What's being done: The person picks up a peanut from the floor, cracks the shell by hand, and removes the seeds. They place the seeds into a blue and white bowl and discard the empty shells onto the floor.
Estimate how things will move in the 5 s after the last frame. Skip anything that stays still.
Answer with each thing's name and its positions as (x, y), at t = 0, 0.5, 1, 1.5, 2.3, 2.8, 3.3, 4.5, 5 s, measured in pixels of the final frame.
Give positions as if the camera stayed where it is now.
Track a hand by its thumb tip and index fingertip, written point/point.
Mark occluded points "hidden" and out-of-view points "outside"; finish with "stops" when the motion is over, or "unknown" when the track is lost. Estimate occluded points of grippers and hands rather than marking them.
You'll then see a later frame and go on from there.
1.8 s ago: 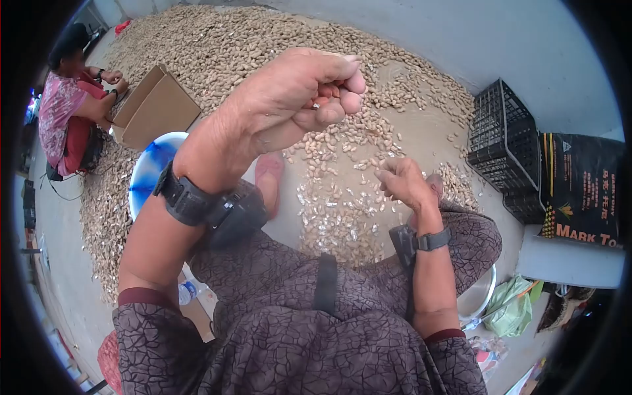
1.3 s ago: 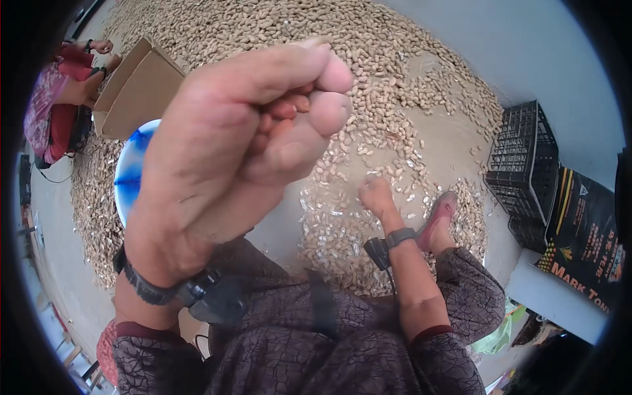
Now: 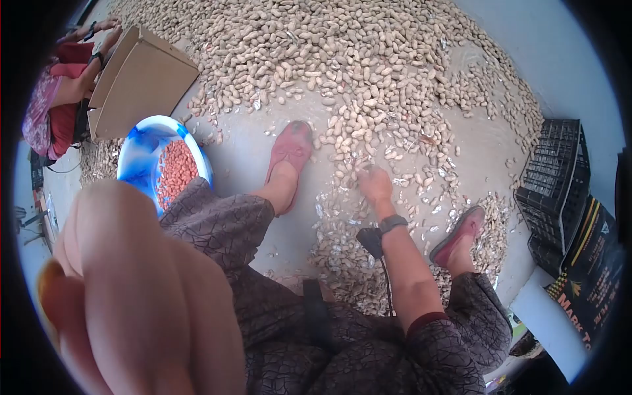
handful of red peanut kernels: (57, 296) (85, 323) (99, 340) (106, 361) (125, 330) outside hidden hidden hidden
handful of unshelled peanuts: hidden (381, 187) (369, 192) (358, 197) (371, 195) (382, 193) (490, 313) hidden hidden
peanut pod: hidden hidden hidden hidden hidden hidden (496, 298) (530, 355) (530, 357)
left hand: (44, 234)/(109, 333) (52, 261)/(119, 355) (56, 254)/(127, 355) (57, 279)/(139, 371) unknown
right hand: (359, 172)/(361, 176) (382, 174)/(375, 177) (339, 176)/(341, 168) (353, 183)/(350, 179) (321, 183)/(317, 180) (384, 175)/(375, 163) (526, 299)/(516, 284) (528, 364)/(526, 353) (520, 364)/(522, 361)

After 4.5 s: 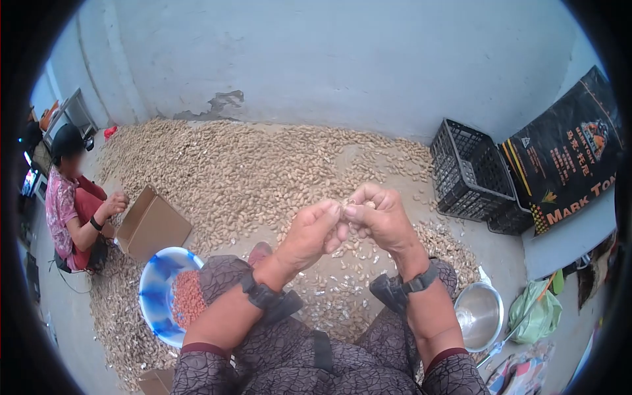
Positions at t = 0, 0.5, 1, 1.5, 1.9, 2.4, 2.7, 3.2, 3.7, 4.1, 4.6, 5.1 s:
handful of unshelled peanuts: hidden hidden hidden hidden (368, 237) (362, 224) hidden hidden hidden hidden hidden hidden
peanut pod: (344, 204) (348, 206) (339, 205) (361, 235) hidden hidden hidden hidden hidden hidden hidden hidden
left hand: (341, 207)/(349, 217) (340, 202)/(350, 216) (333, 199)/(342, 215) (340, 204)/(336, 231) (356, 214)/(363, 218) (331, 198)/(333, 200) (326, 196)/(329, 199) (335, 216)/(339, 224) (339, 216)/(341, 228) (340, 222)/(333, 228) (335, 206)/(344, 222) (333, 203)/(334, 219)
right hand: (347, 207)/(353, 210) (348, 213)/(353, 213) (343, 219)/(348, 213) (370, 219)/(370, 222) (353, 190)/(343, 219) (361, 182)/(344, 203) (345, 205)/(340, 203) (348, 207)/(344, 204) (352, 210)/(346, 209) (352, 212)/(348, 212) (349, 203)/(345, 201) (342, 218)/(345, 218)

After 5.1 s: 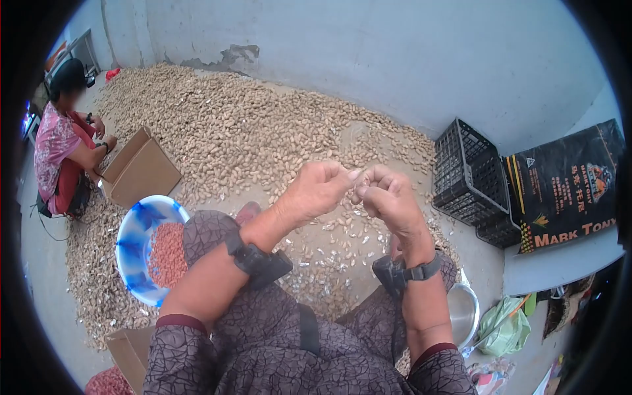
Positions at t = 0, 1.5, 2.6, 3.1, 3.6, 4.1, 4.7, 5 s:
peanut pod: (357, 181) (361, 190) (363, 174) (359, 173) (365, 173) (367, 168) (370, 162) (364, 163)
left hand: (355, 170)/(349, 188) (349, 171)/(352, 193) (356, 165)/(363, 180) (351, 166)/(360, 179) (355, 161)/(364, 181) (352, 156)/(361, 179) (342, 168)/(355, 172) (315, 155)/(325, 163)
right hand: (361, 188)/(364, 188) (372, 189)/(369, 184) (372, 180)/(374, 177) (368, 176)/(371, 174) (367, 178)/(371, 172) (382, 166)/(378, 168) (382, 159)/(379, 162) (378, 158)/(376, 162)

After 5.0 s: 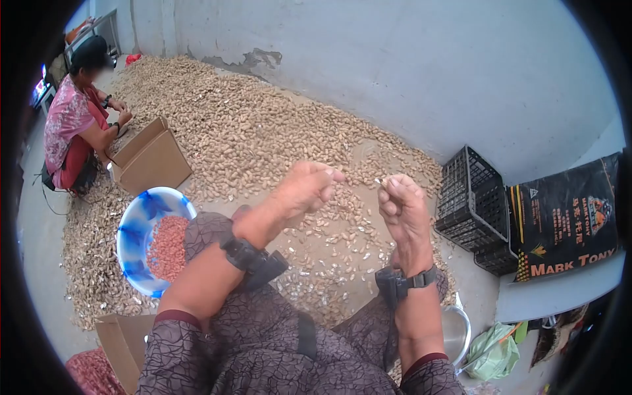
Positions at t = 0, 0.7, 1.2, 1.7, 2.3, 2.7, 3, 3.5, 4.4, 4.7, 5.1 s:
peanut pod: (380, 182) (366, 185) (371, 186) (375, 176) (379, 181) (379, 182) (381, 185) (384, 195) (368, 186) (373, 174) (370, 173)
left hand: (335, 169)/(343, 178) (157, 190)/(151, 204) (359, 181)/(359, 167) (372, 181)/(380, 185) (372, 187)/(378, 194) (374, 187)/(381, 193) (374, 191)/(383, 196) (381, 200)/(395, 192) (370, 189)/(380, 195) (372, 175)/(383, 177) (362, 178)/(371, 171)
right hand: (394, 179)/(391, 182) (376, 184)/(376, 187) (388, 180)/(381, 189) (380, 179)/(379, 184) (381, 185)/(379, 182) (380, 188)/(377, 178) (378, 195)/(377, 176) (371, 201)/(365, 178) (357, 202)/(355, 191) (366, 198)/(360, 185) (370, 178)/(360, 181)

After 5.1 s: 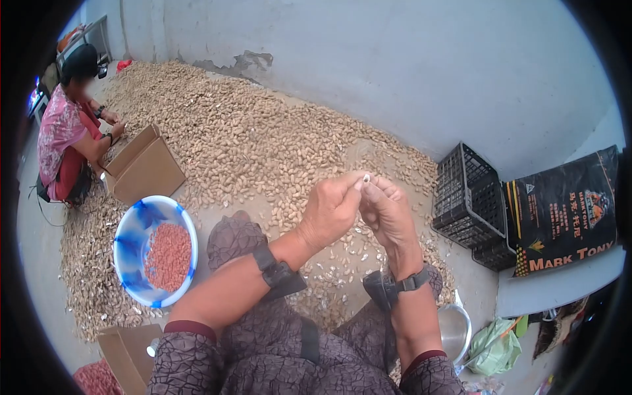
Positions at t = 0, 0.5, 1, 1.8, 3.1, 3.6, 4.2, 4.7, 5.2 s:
peanut pod: (366, 179) (361, 179) (356, 179) (361, 195) hidden hidden hidden hidden hidden
left hand: (358, 184)/(367, 177) (360, 183)/(366, 184) (350, 173)/(365, 174) (349, 177)/(363, 190) (362, 190)/(364, 193) (365, 198)/(362, 197) (360, 192)/(358, 196) (353, 183)/(358, 187) (361, 192)/(354, 201)
right hand: (366, 184)/(356, 187) (368, 178)/(361, 186) (375, 184)/(367, 194) (367, 198)/(370, 200) (370, 197)/(370, 194) (365, 210)/(365, 213) (365, 201)/(362, 204) (366, 195)/(362, 195) (368, 198)/(363, 198)

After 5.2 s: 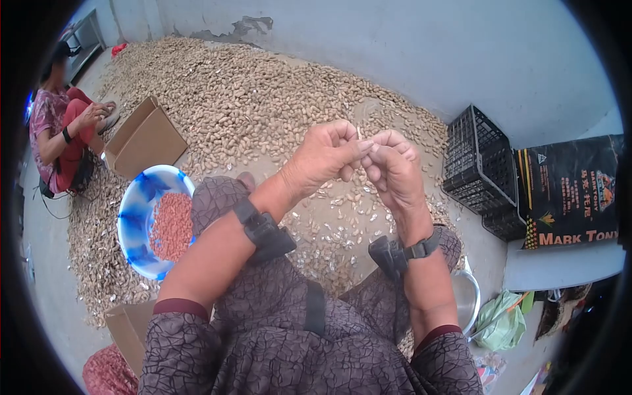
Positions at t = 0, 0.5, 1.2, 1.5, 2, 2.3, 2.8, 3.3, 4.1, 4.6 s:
peanut pod: (362, 141) (370, 143) (345, 170) (346, 174) hidden hidden hidden hidden hidden hidden
peanut pod: hidden hidden hidden hidden (369, 183) (369, 180) (361, 153) (353, 150) (359, 156) (361, 166)
left hand: (368, 139)/(361, 150) (365, 144)/(367, 148) (345, 174)/(353, 183) (338, 170)/(343, 178) (354, 175)/(361, 175) (368, 177)/(370, 178) (355, 152)/(362, 146) (357, 144)/(361, 163) (362, 164)/(375, 154) (364, 171)/(382, 160)
right hand: (376, 147)/(370, 147) (382, 143)/(376, 141) (355, 172)/(352, 173) (355, 175)/(362, 180) (379, 130)/(345, 158) (374, 132)/(347, 163) (366, 150)/(367, 154) (356, 151)/(356, 151) (353, 157)/(343, 151) (360, 155)/(348, 145)

